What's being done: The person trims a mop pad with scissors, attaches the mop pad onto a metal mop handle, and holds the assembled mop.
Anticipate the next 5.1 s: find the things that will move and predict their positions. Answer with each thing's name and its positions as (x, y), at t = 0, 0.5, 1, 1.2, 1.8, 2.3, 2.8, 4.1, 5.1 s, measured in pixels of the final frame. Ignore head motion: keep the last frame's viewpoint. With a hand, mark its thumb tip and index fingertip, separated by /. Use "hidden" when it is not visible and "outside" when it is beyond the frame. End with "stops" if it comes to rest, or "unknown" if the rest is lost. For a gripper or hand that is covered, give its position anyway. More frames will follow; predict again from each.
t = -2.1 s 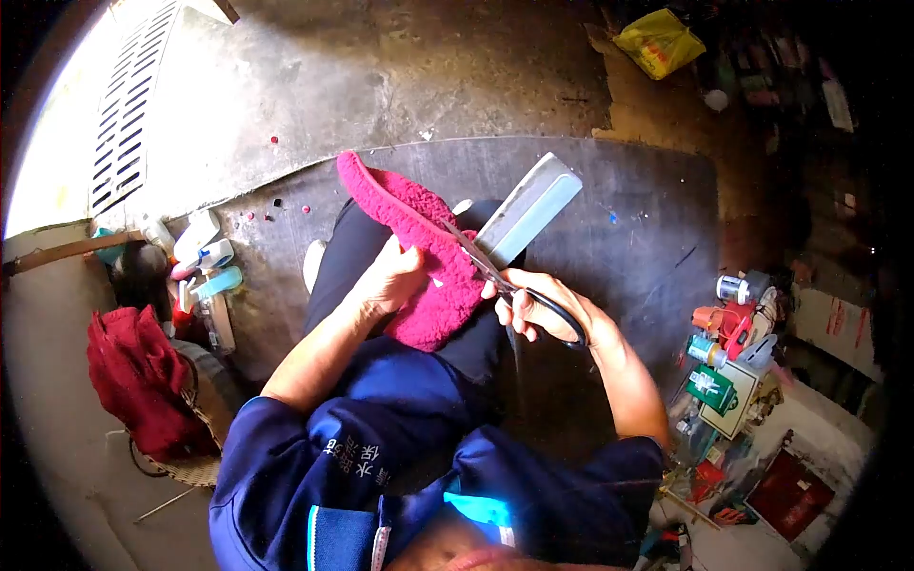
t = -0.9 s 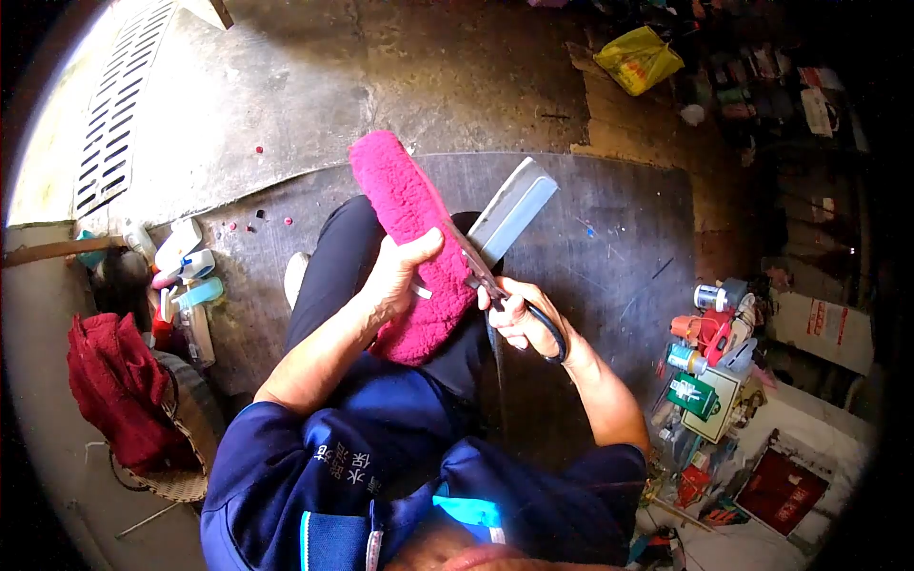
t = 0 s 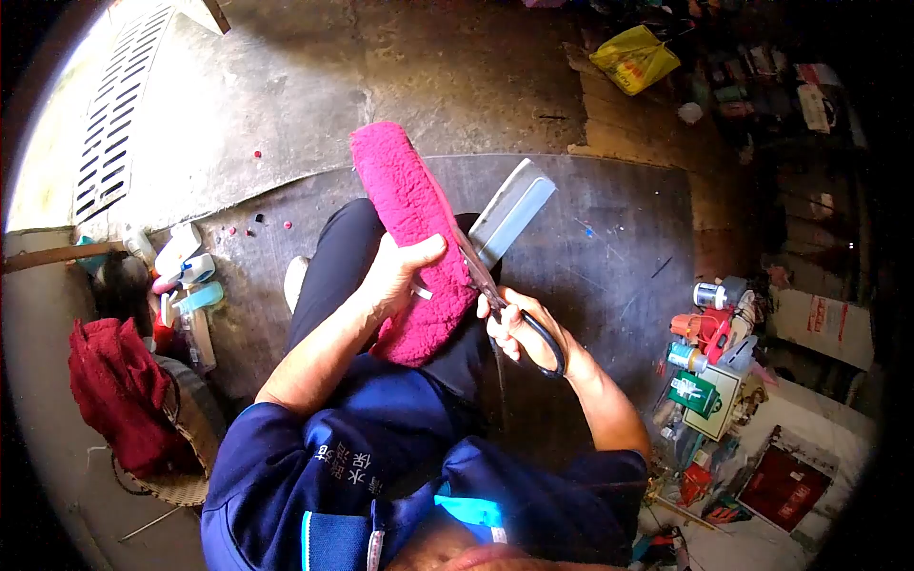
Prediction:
pink fluffy mop pad: (424, 236) (419, 233) (416, 233) (417, 233) (420, 234) (422, 229) (420, 229) (440, 239) (447, 236)
large black-handled scissors: (497, 300) (485, 286) (481, 285) (481, 284) (482, 286) (481, 284) (479, 279) (491, 281) (575, 267)
left hand: (444, 241)/(444, 216) (447, 244)/(444, 217) (446, 247)/(444, 218) (437, 250)/(445, 221) (413, 212)/(425, 195) (440, 227)/(442, 203) (438, 226)/(442, 205) (446, 232)/(446, 207) (451, 201)/(456, 185)
right hand: (514, 307)/(484, 317) (496, 291)/(464, 296) (495, 278)/(467, 299) (498, 284)/(470, 302) (497, 293)/(468, 305) (500, 289)/(465, 295) (497, 284)/(461, 291) (506, 276)/(470, 295) (531, 269)/(563, 254)

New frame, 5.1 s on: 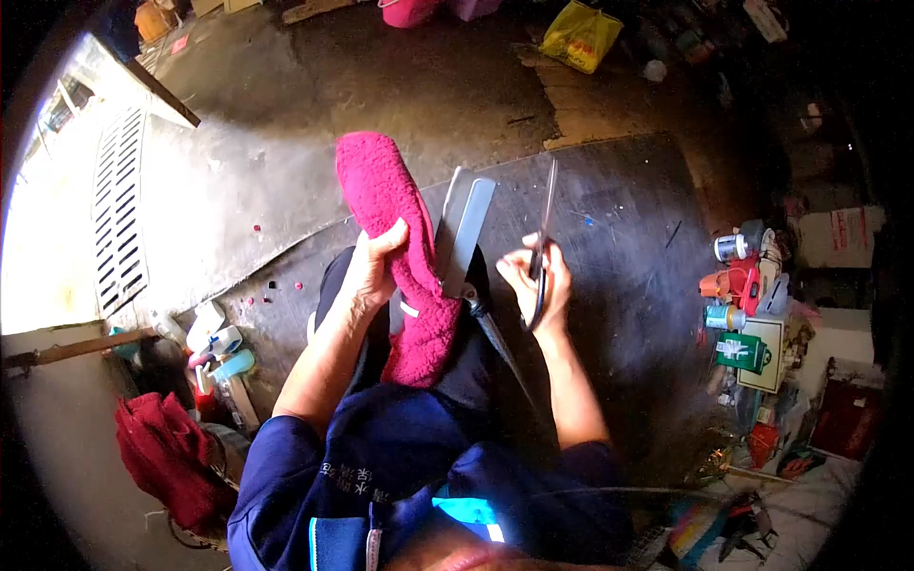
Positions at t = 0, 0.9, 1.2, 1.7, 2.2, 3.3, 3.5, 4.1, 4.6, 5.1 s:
pink fluffy mop pad: (408, 254) (409, 251) (408, 282) (397, 269) (394, 264) (390, 275) (389, 272) (398, 275) (394, 278) (369, 275)
large black-handled scissors: (541, 250) (499, 231) (502, 233) (492, 303) (465, 307) (434, 320) (436, 320) (462, 301) (445, 309) (420, 297)
metal mop handle with flat grey head: (473, 304) (469, 306) (469, 305) (448, 303) stops
left hand: (399, 222)/(407, 208) (414, 208)/(403, 184) (367, 240)/(374, 225) (360, 234)/(384, 225) (358, 235)/(381, 225) (379, 270)/(369, 268) (383, 262)/(388, 263) (380, 263)/(378, 264) (378, 266)/(369, 270) (378, 276)/(365, 281)
right hand: (499, 264)/(527, 241) (459, 245)/(480, 218) (460, 247)/(483, 226) (486, 327)/(474, 311) (477, 326)/(458, 321) (438, 342)/(425, 331) (443, 334)/(428, 334) (465, 304)/(450, 310) (439, 336)/(443, 321) (420, 304)/(414, 306)

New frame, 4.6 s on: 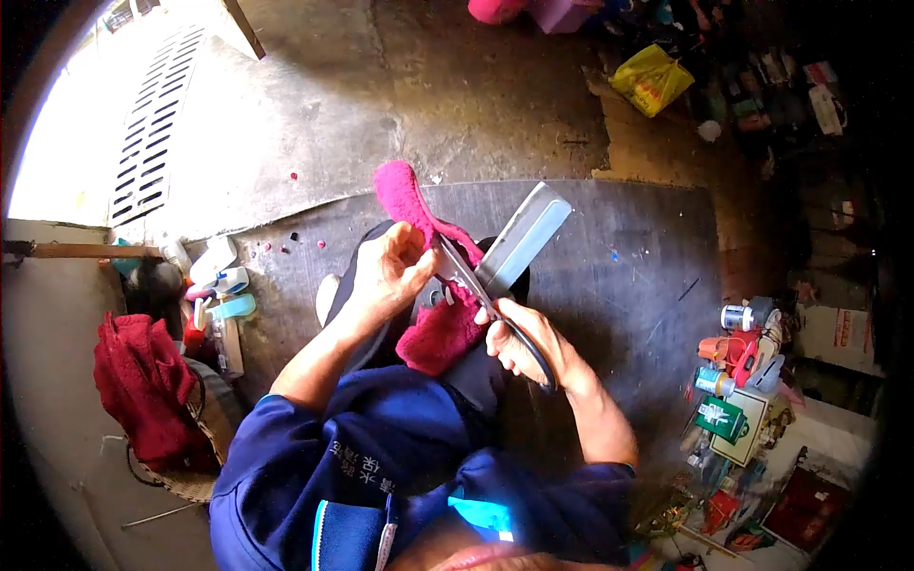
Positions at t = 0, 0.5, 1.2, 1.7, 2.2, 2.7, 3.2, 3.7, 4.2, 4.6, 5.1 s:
pink fluffy mop pad: (447, 267) (425, 258) (426, 258) (433, 248) (440, 245) (443, 241) (464, 244) (473, 253) (488, 257) (501, 272) (513, 282)
large black-handled scissors: (493, 311) (476, 295) (478, 290) (490, 283) (491, 275) (493, 269) (509, 270) (563, 298) (594, 208) (596, 226) (580, 244)
metal mop handle with flat grey head: (483, 307) (483, 307) (483, 307) (483, 307) (483, 307) (483, 307) (483, 307) (483, 307) (510, 312) (510, 325) (504, 331)
left hand: (435, 251)/(424, 253) (433, 261)/(419, 263) (442, 272)/(425, 272) (438, 270)/(423, 269) (447, 227)/(432, 235) (446, 228)/(432, 234) (462, 221)/(449, 226) (473, 206)/(461, 203) (502, 206)/(491, 202) (516, 207)/(511, 196) (533, 219)/(530, 218)
right hand: (483, 336)/(484, 322) (480, 302)/(463, 300) (473, 307)/(471, 300) (490, 294)/(481, 297) (481, 283)/(483, 283) (490, 281)/(486, 283) (504, 274)/(498, 290) (542, 300)/(562, 279) (559, 211)/(577, 201) (558, 229)/(580, 216) (544, 252)/(574, 237)

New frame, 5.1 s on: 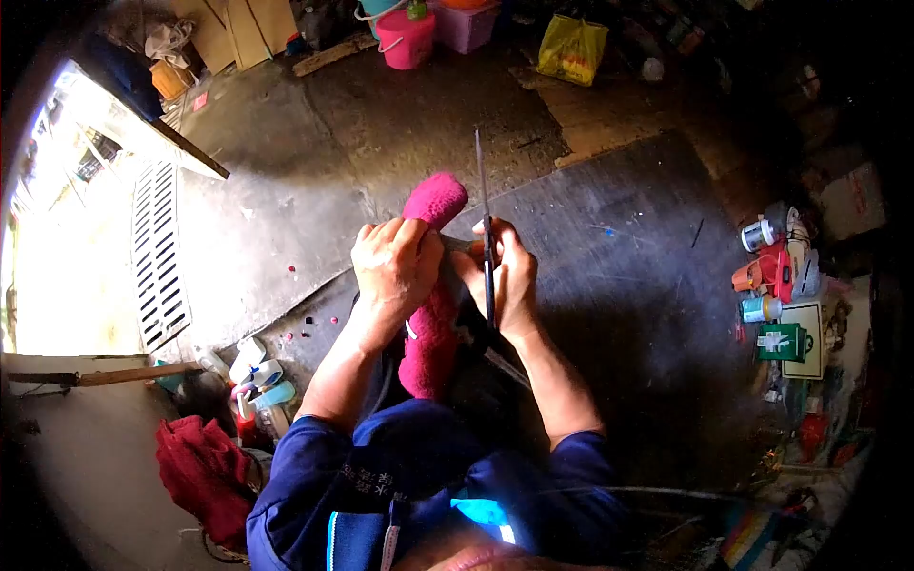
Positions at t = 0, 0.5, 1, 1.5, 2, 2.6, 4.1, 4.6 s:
pink fluffy mop pad: (431, 293) (451, 272) (459, 268) (464, 262) (480, 251) (484, 257) (388, 252) (356, 243)
large black-handled scissors: (487, 236) (500, 238) (508, 207) (545, 236) (556, 250) (550, 253) (488, 330) (459, 342)
metal mop handle with flat grey head: (471, 340) (463, 341) (468, 338) (464, 336) (469, 334) (467, 343) (474, 284) (436, 292)
left hand: (427, 234)/(423, 235) (470, 257)/(469, 250) (461, 255)/(456, 244) (467, 229)/(447, 198) (493, 223)/(482, 193) (506, 230)/(496, 196) (330, 311)/(336, 308) (353, 245)/(363, 238)
right hand: (457, 257)/(479, 232) (472, 258)/(485, 230) (477, 216)/(491, 203) (513, 221)/(530, 213) (505, 241)/(542, 232) (517, 246)/(530, 238) (468, 343)/(472, 327) (439, 359)/(442, 337)

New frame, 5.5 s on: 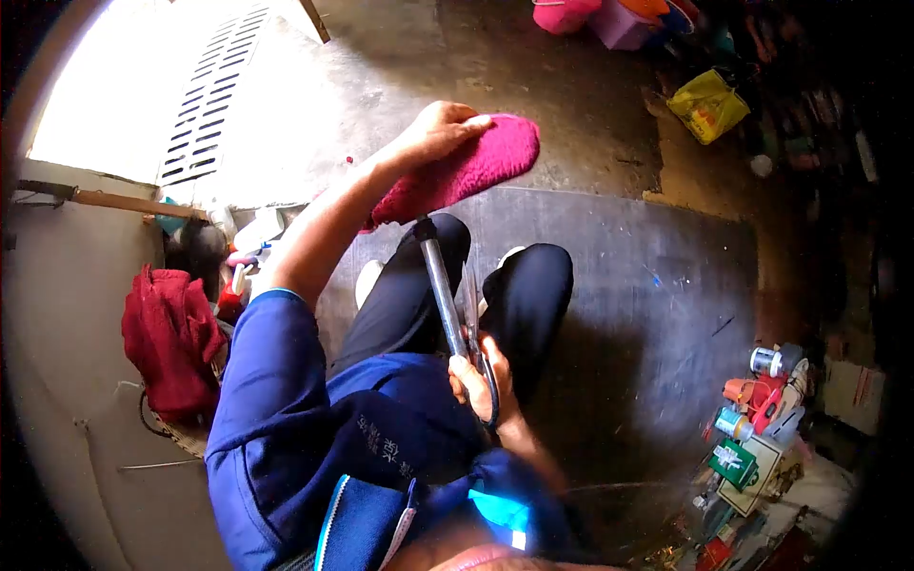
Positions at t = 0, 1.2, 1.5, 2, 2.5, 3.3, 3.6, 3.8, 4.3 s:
pink fluffy mop pad: (436, 174) (465, 138) (467, 149) (468, 157) (465, 164) (453, 164) (469, 172) (471, 172) (465, 165)
large black-handled scissors: (477, 350) (516, 315) (512, 316) (511, 319) (506, 320) (496, 321) stops
metal mop handle with flat grey head: (436, 271) (496, 230) (489, 234) (491, 239) (485, 245) (463, 242) (469, 244) stops
left hand: (490, 121)/(479, 127) (468, 172)/(472, 175) (463, 158)/(467, 172) (470, 192)/(472, 190) (419, 144)/(437, 153) (439, 151)/(445, 148) (465, 175)/(470, 177) (459, 178)/(471, 189) (460, 206)/(463, 201)
right hand: (454, 361)/(457, 335) (504, 317)/(490, 305) (498, 315)/(488, 314) (497, 322)/(491, 310) (492, 323)/(485, 305) (476, 328)/(475, 308) stops

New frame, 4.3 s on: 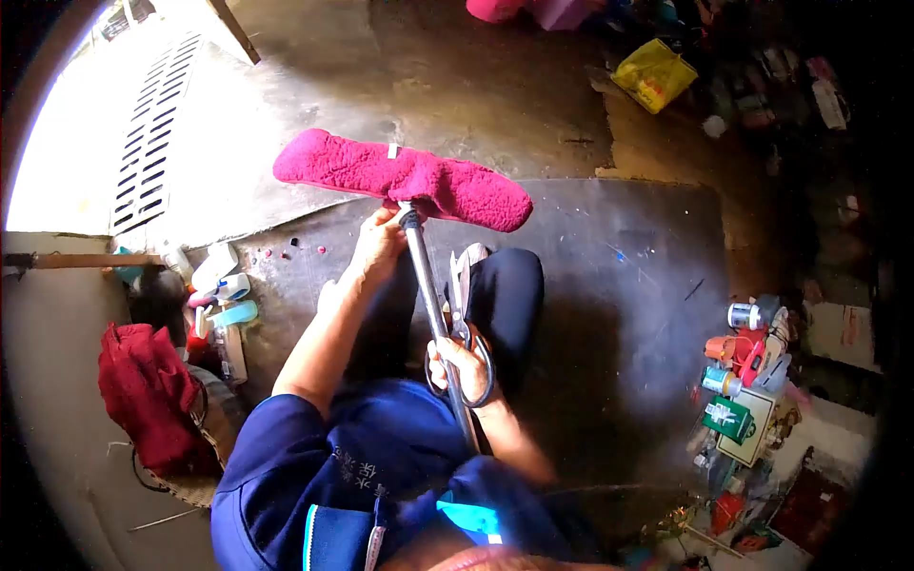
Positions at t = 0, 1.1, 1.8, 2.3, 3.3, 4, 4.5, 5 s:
pink fluffy mop pad: (404, 177) (400, 198) (404, 203) (405, 207) (420, 211) (428, 216) (416, 211) (407, 214)
large black-handled scissors: (460, 334) (517, 277) (529, 236) (539, 209) (460, 273) (460, 267) (462, 305) (467, 316)
metal mop handle with flat grey head: (421, 261) (413, 285) (413, 286) (413, 291) (431, 300) (437, 303) (432, 294) (437, 290)
left hand: (406, 219)/(409, 212) (399, 220)/(401, 226) (388, 212)/(400, 223) (401, 229)/(404, 237) (422, 242)/(423, 236) (428, 258)/(419, 245) (422, 254)/(410, 241) (245, 189)/(295, 182)
right hand: (443, 339)/(439, 325) (500, 258)/(512, 255) (509, 222)/(530, 218) (511, 195)/(538, 189) (449, 245)/(441, 229) (441, 241)/(447, 229) (443, 293)/(439, 294) (454, 313)/(451, 303)

